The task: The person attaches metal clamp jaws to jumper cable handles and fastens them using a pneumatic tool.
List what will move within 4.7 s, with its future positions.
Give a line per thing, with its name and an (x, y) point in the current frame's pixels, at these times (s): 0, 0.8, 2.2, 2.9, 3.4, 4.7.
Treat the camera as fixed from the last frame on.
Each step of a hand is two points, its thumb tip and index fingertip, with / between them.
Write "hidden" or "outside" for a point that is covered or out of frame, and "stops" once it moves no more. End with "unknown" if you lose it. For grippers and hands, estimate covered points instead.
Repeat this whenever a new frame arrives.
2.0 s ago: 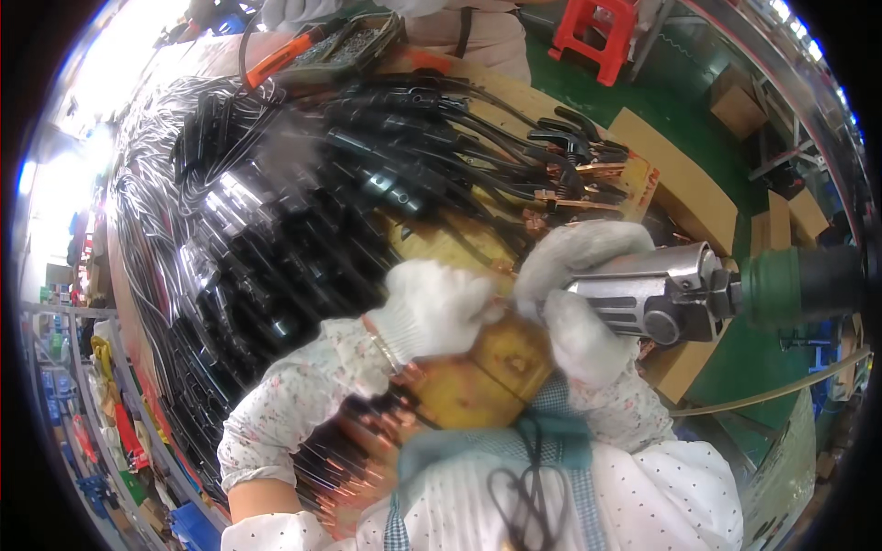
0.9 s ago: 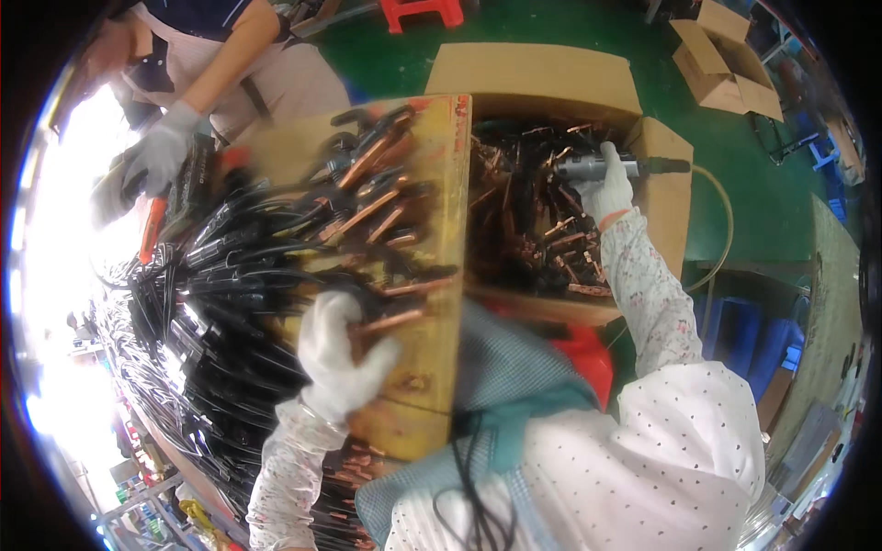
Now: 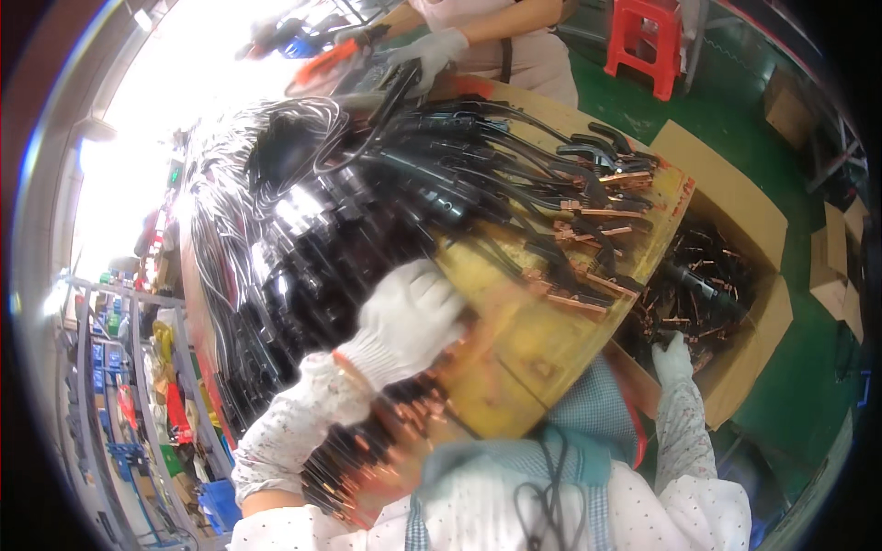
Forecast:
silver pneumatic screwdriver: (706, 291) (706, 291) (706, 291) (706, 291) (706, 291) (729, 294)
copper clamp jaw with black lever: hidden hidden (516, 310) (489, 313) (488, 306) (530, 308)
black cable with handle: (455, 328) (506, 285) (474, 302) (468, 301) (474, 307) (483, 299)
left hand: (444, 322)/(443, 305) (494, 291)/(485, 284) (483, 306)/(493, 299) (462, 308)/(461, 300) (460, 313)/(461, 309) (494, 310)/(508, 284)
right hand: (656, 345)/(671, 335) (654, 346)/(666, 339) (513, 325)/(520, 301) (498, 326)/(504, 308) (487, 321)/(498, 307) (732, 283)/(732, 290)

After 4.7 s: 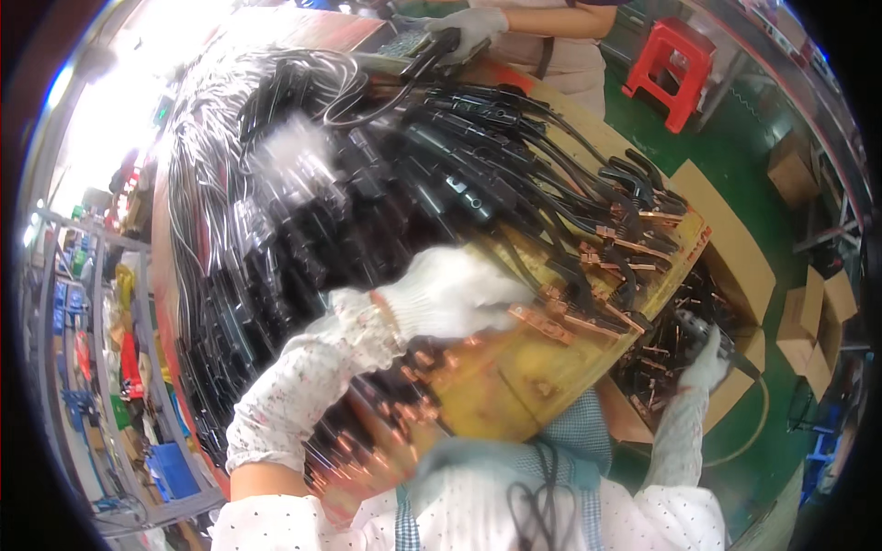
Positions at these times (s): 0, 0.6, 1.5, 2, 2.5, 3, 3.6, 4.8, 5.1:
silver pneumatic screwdriver: (711, 337) (753, 285) (692, 319) (684, 338) (671, 342) (702, 342) (718, 329) (705, 316) (705, 316)
copper clamp jaw with black lever: (540, 324) (547, 317) (543, 311) (542, 311) (535, 310) (523, 323) (560, 308) (604, 263) (604, 263)
copper clamp jaw with black lever: hidden hidden hidden hidden hidden hidden hidden (722, 366) (642, 362)
black cable with handle: (493, 306) (499, 303) hidden hidden hidden (479, 303) (477, 251) (531, 226) (531, 226)
black cable with handle: hidden hidden hidden hidden hidden hidden hidden (434, 280) (455, 264)
left hand: (503, 319)/(521, 295) (501, 307)/(522, 286) (506, 313)/(497, 300) (505, 314)/(510, 291) (504, 314)/(497, 298) (494, 308)/(496, 301) (518, 319)/(531, 268) (431, 355)/(396, 346) (478, 345)/(449, 330)
right hand: (714, 327)/(712, 333) (807, 299)/(789, 264) (568, 314)/(604, 237) (574, 323)/(611, 274) (558, 319)/(593, 271) (631, 345)/(601, 294) (710, 308)/(712, 310) (692, 367)/(702, 321) (617, 370)/(620, 343)

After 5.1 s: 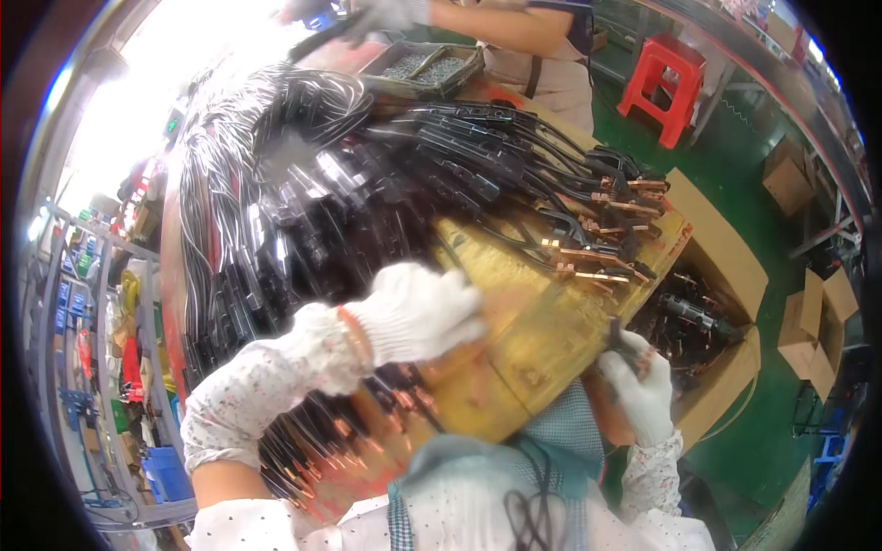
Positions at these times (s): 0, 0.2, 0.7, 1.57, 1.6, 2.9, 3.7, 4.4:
silver pneumatic screwdriver: (697, 315) (697, 315) (697, 315) (697, 315) (697, 315) (697, 315) (691, 318) (796, 291)
copper clamp jaw with black lever: (630, 351) (583, 339) (555, 325) (526, 306) (526, 306) (503, 305) (519, 300) (537, 298)
black cable with handle: (448, 262) (444, 242) (484, 272) (484, 289) (485, 290) (490, 301) (470, 287) (497, 290)
left hand: (469, 337)/(442, 323) (467, 291)/(458, 282) (469, 273)/(475, 269) (498, 294)/(503, 287) (498, 295)/(501, 289) (472, 309)/(469, 303) (483, 305)/(496, 282) (504, 301)/(510, 277)
right hand: (605, 359)/(608, 335) (566, 351)/(576, 324) (553, 337)/(567, 318) (526, 321)/(529, 288) (526, 322)/(528, 289) (502, 319)/(503, 286) (691, 303)/(689, 311) (832, 287)/(823, 268)

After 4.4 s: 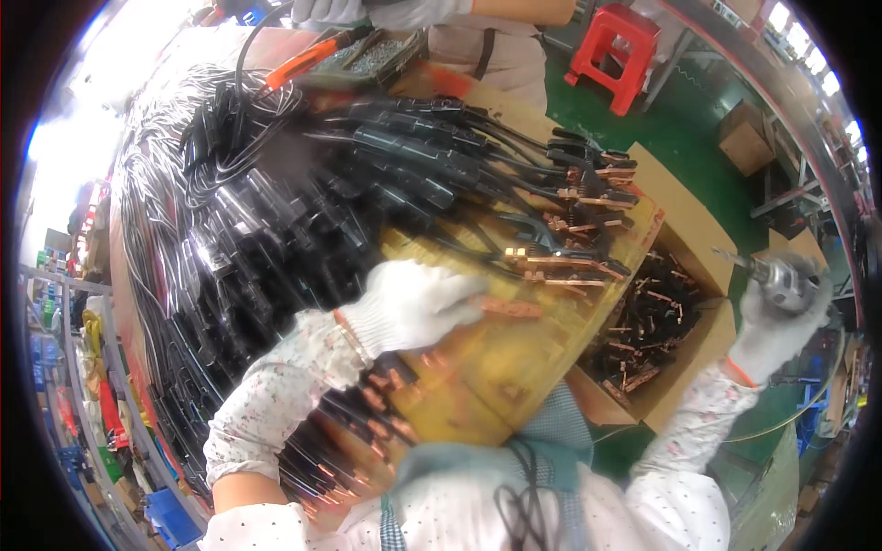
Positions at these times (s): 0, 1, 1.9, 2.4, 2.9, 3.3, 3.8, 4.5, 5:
silver pneumatic screwdriver: (780, 282) (675, 297) (666, 272) (661, 307) (645, 277) (640, 278) (645, 293) (547, 265) (697, 301)
copper clamp jaw with black lever: (507, 307) (504, 305) (504, 306) (504, 306) (498, 305) (497, 301) (495, 305) (438, 330) (490, 256)
black cable with handle: (462, 303) hidden hidden hidden hidden hidden hidden hidden (430, 247)
left hand: (471, 314)/(475, 286) (469, 315)/(459, 299) (473, 319)/(462, 301) (475, 320)/(466, 299) (474, 319)/(459, 303) (472, 316)/(450, 310) (469, 315)/(450, 313) (432, 297)/(432, 293) (440, 263)/(451, 252)
right hand: (818, 283)/(809, 262) (569, 284)/(616, 209) (571, 273)/(596, 210) (564, 291)/(606, 221) (535, 285)/(556, 220) (518, 283)/(551, 230) (510, 295)/(551, 241) (493, 267)/(499, 248) (701, 282)/(692, 287)

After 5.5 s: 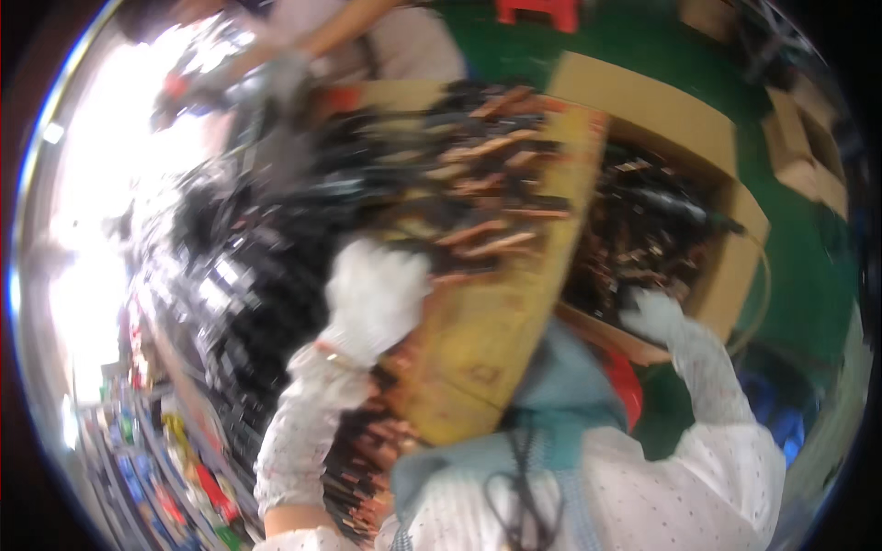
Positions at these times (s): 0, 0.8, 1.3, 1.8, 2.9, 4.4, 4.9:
copper clamp jaw with black lever: hidden (544, 321) (489, 293) (458, 305) (440, 338) (439, 327) (475, 321)
black cable with handle: (393, 248) (378, 279) stops
black cable with handle: hidden hidden (424, 300) (426, 308) (415, 341) (406, 330) (426, 331)
left hand: (416, 284)/(409, 282) (402, 315)/(396, 312) (417, 315)/(404, 311) (412, 324)/(426, 295) (413, 343)/(417, 342) (420, 347)/(418, 303) (432, 347)/(421, 319)
right hand: (625, 313)/(628, 304) (528, 306)/(523, 270) (491, 308)/(476, 278) (473, 327)/(463, 293) (449, 346)/(438, 320) (471, 322)/(459, 295) (687, 187)/(682, 192)

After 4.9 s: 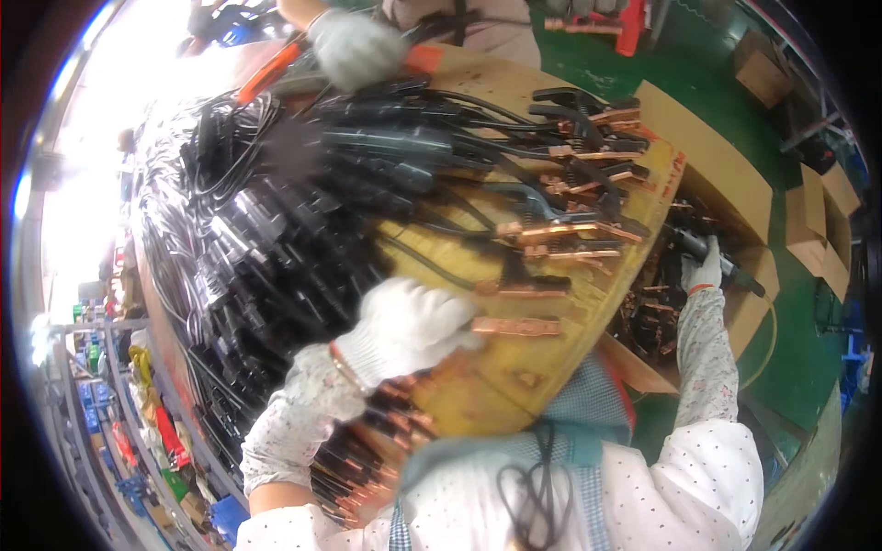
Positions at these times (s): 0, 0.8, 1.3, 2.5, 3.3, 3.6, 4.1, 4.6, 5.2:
silver pneumatic screwdriver: (711, 258) (728, 277) (683, 331) (663, 327) (649, 378) (687, 337) (688, 290) (660, 362) (651, 383)
copper clamp jaw with black lever: (517, 326) (515, 314) (511, 318) (507, 311) (507, 314) (515, 315) (522, 317) (511, 314) (513, 314)
left hand: (464, 344)/(459, 313) (469, 328)/(474, 303) (480, 337)/(476, 308) (472, 332)/(466, 314) (484, 329)/(473, 314) (480, 333)/(476, 308) (481, 332)/(477, 307) (478, 328)/(477, 310) (470, 332)/(472, 315)
right hand: (712, 236)/(706, 239) (713, 288)/(697, 227) (567, 342)/(584, 243) (521, 356)/(517, 265) (501, 381)/(531, 284) (593, 331)/(599, 254) (609, 284)/(595, 220) (504, 359)/(539, 293) (487, 369)/(533, 308)

